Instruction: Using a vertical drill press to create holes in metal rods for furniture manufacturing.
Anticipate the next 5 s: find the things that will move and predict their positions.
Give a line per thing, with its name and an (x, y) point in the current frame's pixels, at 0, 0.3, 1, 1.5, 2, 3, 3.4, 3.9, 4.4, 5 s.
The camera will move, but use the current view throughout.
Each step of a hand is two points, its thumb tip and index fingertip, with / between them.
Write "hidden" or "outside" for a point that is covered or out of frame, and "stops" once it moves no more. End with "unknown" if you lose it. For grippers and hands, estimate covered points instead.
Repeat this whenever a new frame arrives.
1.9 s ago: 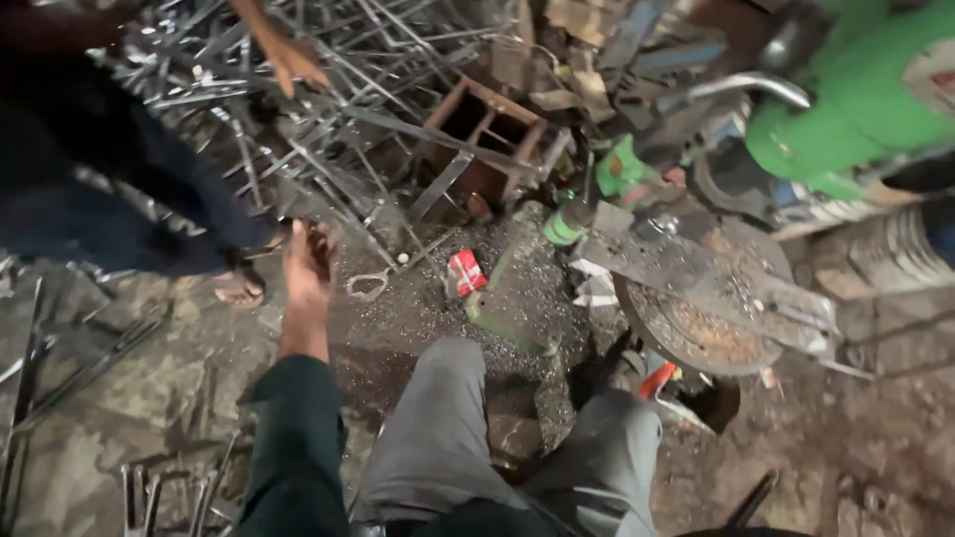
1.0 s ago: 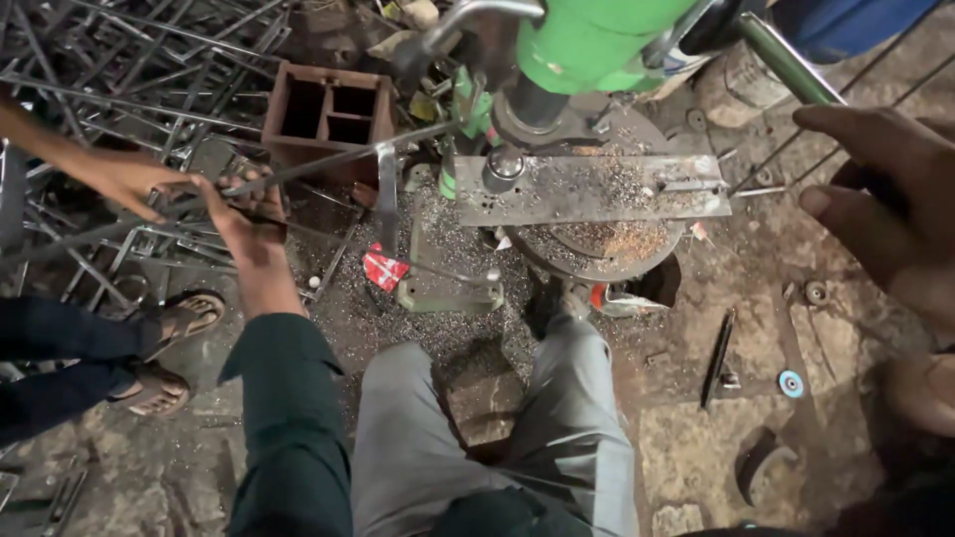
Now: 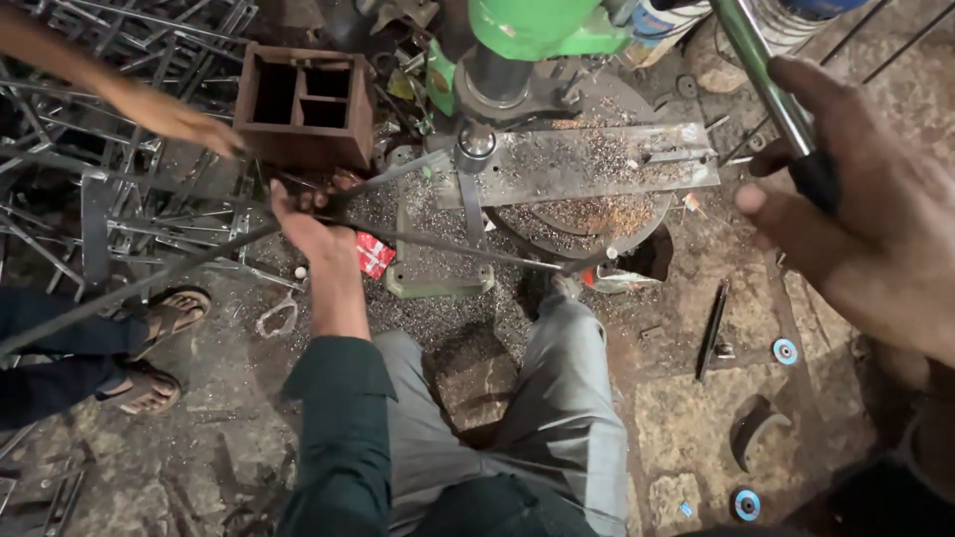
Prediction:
crossed metal rod frame: (306, 213) (295, 220) (299, 227) (302, 226) (304, 227) (301, 234) (299, 233) (298, 232) (295, 231) (300, 214)
chrome drill press feed lever: (764, 75) (731, 77) (674, 74) (665, 77) (662, 77) (641, 59) (632, 56) (630, 51) (641, 77) (691, 105)
left hand: (271, 185)/(293, 189) (276, 192)/(290, 201) (277, 194)/(290, 209) (283, 196)/(297, 201) (286, 197)/(294, 206) (280, 202)/(290, 216) (278, 204)/(289, 220) (276, 210)/(288, 221) (275, 202)/(285, 206) (279, 190)/(295, 192)
right hand: (754, 187)/(785, 75) (720, 194)/(762, 65) (629, 156)/(644, 124) (622, 158)/(634, 129) (619, 147)/(628, 125) (606, 92)/(612, 88) (599, 87)/(605, 82) (599, 79)/(602, 75) (604, 142)/(605, 137) (661, 187)/(662, 155)

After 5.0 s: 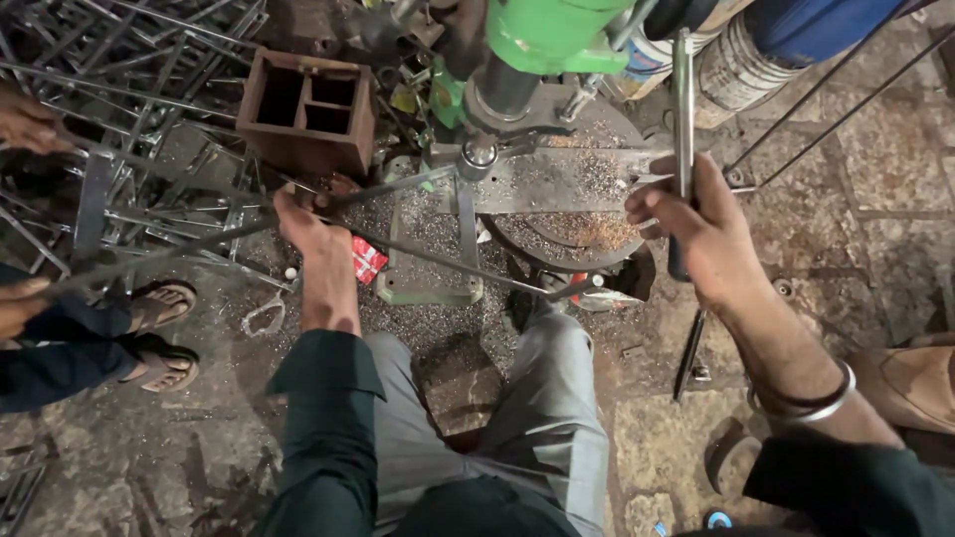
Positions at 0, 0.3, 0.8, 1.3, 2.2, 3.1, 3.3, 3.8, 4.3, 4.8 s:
crossed metal rod frame: (303, 212) (301, 199) (302, 180) stops
chrome drill press feed lever: (683, 127) (672, 121) (656, 122) (649, 117) (640, 105) (656, 126) (653, 123) (649, 118) (644, 112) (633, 108)
left hand: (284, 187)/(300, 189) (280, 176)/(293, 190) (277, 155)/(294, 169) (280, 149)/(296, 168) stops
right hand: (655, 199)/(655, 171) (641, 199)/(640, 176) (619, 193)/(618, 175) (612, 181)/(612, 160) (595, 163)/(577, 162) (614, 199)/(601, 197) (612, 192)/(598, 190) (607, 189)/(590, 188) (600, 163)/(590, 164) (595, 131)/(597, 133)

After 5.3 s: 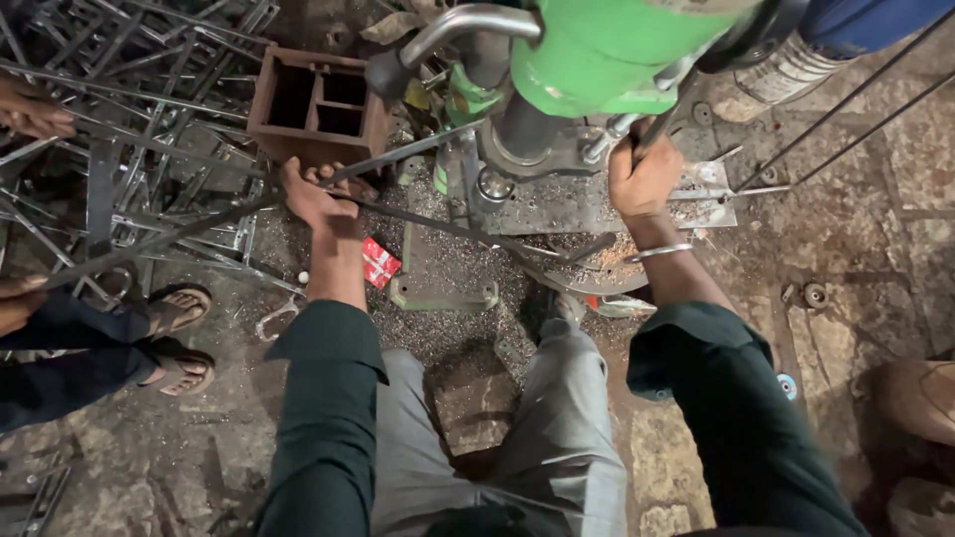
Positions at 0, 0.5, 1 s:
chrome drill press feed lever: (661, 119) (668, 89) (716, 171)
right hand: (625, 138)/(628, 133) (623, 98)/(636, 99) (668, 245)/(681, 207)

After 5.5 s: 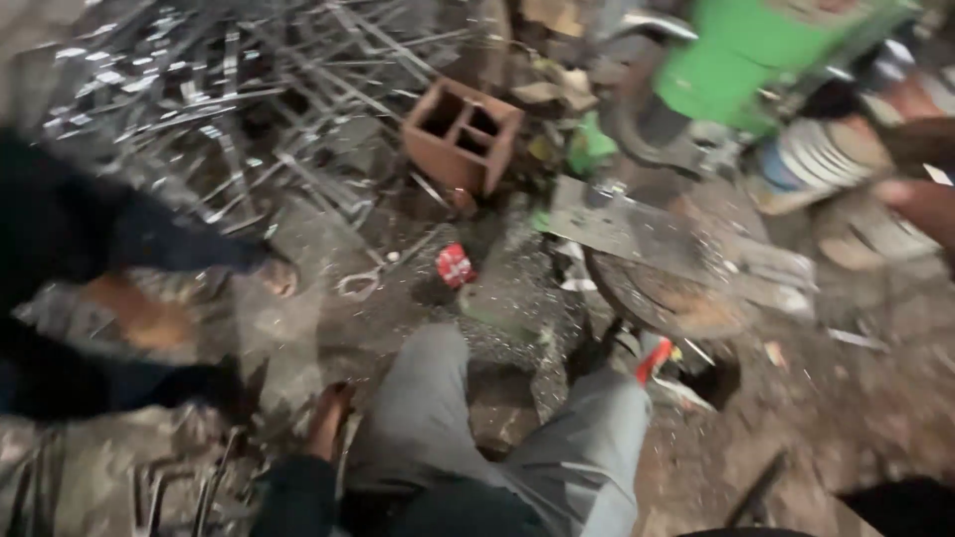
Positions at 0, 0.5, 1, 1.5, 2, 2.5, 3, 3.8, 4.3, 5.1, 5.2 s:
crossed metal rod frame: hidden hidden hidden hidden hidden hidden (177, 275) (177, 275) (403, 157) (439, 171) (439, 172)
chrome drill press feed lever: hidden (830, 168) (829, 181) (831, 179) (826, 181) (826, 180) (834, 179) (818, 173) (798, 148) (773, 160) (775, 162)
left hand: (353, 384)/(348, 384) (351, 395)/(344, 390) (356, 384)/(346, 377) (378, 345)/(374, 342) (450, 297)/(454, 291) (542, 334)/(538, 329) (561, 343)/(557, 330) (341, 250)/(337, 252) (358, 154)/(389, 163) (393, 179)/(416, 202) (389, 182)/(415, 201)
right hand: (867, 196)/(887, 150) (726, 263)/(749, 226) (724, 262)/(740, 240) (728, 257)/(741, 238) (725, 258)/(739, 241) (727, 254)/(738, 241) (733, 252)/(745, 239) (723, 248)/(736, 237) (715, 230)/(725, 215) (720, 219)/(771, 172) (720, 220)/(764, 181)

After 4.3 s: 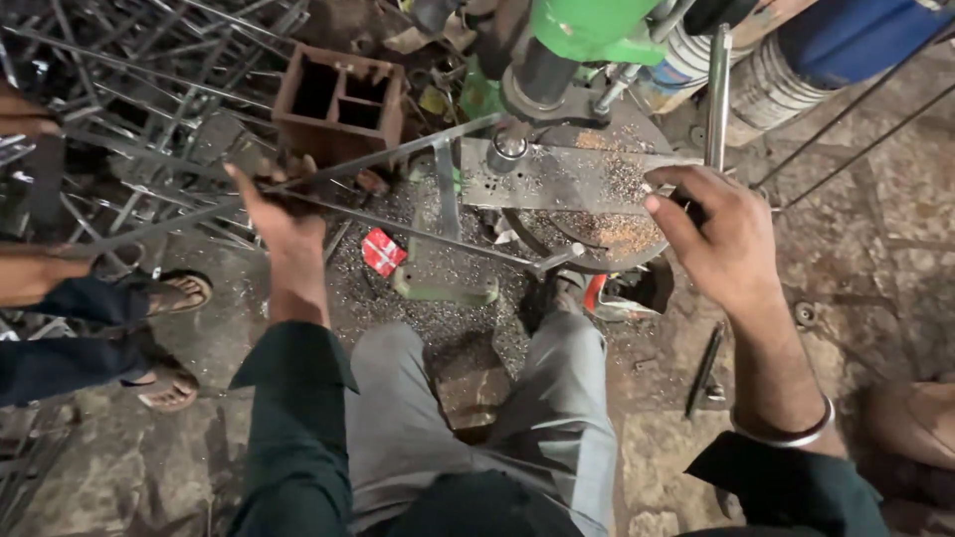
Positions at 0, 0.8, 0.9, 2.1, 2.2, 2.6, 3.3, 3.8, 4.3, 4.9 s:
crossed metal rod frame: (278, 189) (329, 193) (330, 195) (336, 206) (337, 207) (338, 203) (342, 198) (340, 194) (341, 205) (346, 215)
chrome drill press feed lever: (718, 101) (688, 105) (690, 106) (680, 110) (681, 110) (680, 108) (676, 107) (676, 106) (668, 98) (663, 91)
left hand: (222, 174)/(265, 175) (278, 192)/(314, 211) (274, 197)/(313, 211) (281, 208)/(313, 211) (281, 209)/(315, 217) (284, 213)/(319, 211) (284, 205)/(315, 201) (286, 209)/(317, 210) (285, 209)/(324, 219) (290, 208)/(322, 208)
right hand: (648, 204)/(654, 183) (647, 180)/(687, 118) (646, 180)/(681, 127) (628, 169)/(644, 154) (628, 168)/(643, 153) (627, 160)/(642, 149) (624, 157)/(641, 149) (623, 154)/(638, 151) (623, 125)/(636, 116) (624, 114)/(628, 122)

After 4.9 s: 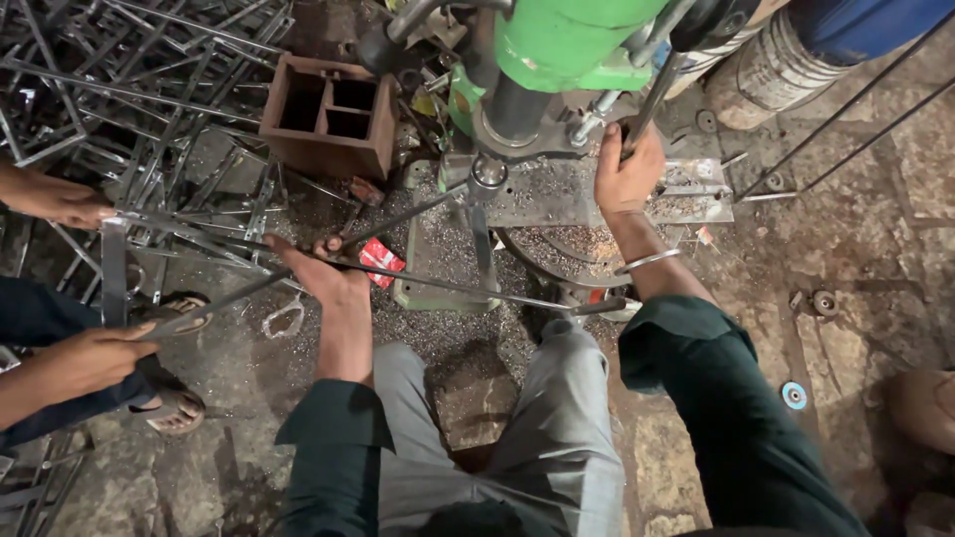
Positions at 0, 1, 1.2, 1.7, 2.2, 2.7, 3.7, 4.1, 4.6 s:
crossed metal rod frame: (313, 261) (310, 266) (312, 268) (309, 259) (304, 236) (311, 210) (305, 195) stops
chrome drill press feed lever: (655, 98) (649, 80) (647, 103) (683, 151) (683, 154) (670, 153) (663, 144) (655, 139) (650, 125)
left hand: (265, 237)/(300, 232) (262, 247)/(301, 239) (261, 245)/(296, 231) (261, 237)/(293, 223) (256, 212)/(289, 196) (251, 194)/(291, 186) (255, 175)/(300, 178) stops
right hand: (613, 124)/(619, 131) (612, 100)/(622, 92) (607, 136)/(610, 137) (636, 228)/(641, 210) (638, 235)/(649, 209) (623, 224)/(627, 206) (614, 203)/(617, 184) (608, 189)/(609, 175) (593, 172)/(585, 173)

